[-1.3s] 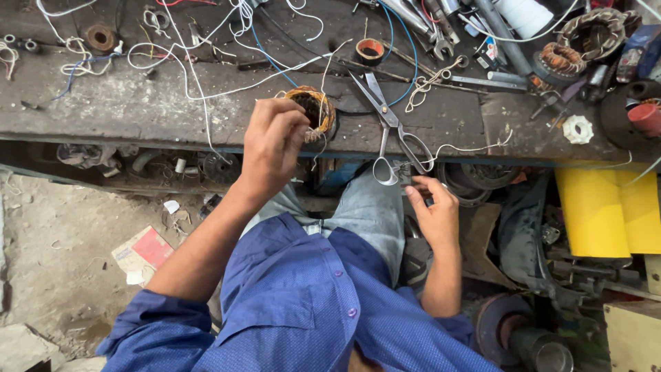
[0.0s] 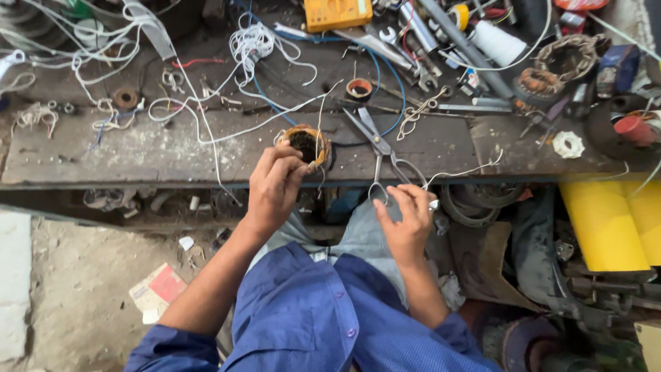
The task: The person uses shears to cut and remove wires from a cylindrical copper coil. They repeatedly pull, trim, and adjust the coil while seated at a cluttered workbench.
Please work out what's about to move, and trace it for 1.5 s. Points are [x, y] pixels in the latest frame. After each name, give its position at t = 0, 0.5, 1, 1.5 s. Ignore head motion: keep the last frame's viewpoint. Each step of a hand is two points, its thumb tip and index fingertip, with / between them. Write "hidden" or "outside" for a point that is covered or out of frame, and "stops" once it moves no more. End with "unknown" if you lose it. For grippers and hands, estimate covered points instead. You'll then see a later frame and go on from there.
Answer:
left hand: [307, 168]/[303, 164] [300, 168]/[298, 163] [289, 165]/[277, 150] [293, 171]/[288, 129]
right hand: [378, 203]/[390, 189] [371, 210]/[376, 207] [309, 181]/[311, 166] [305, 172]/[304, 165]

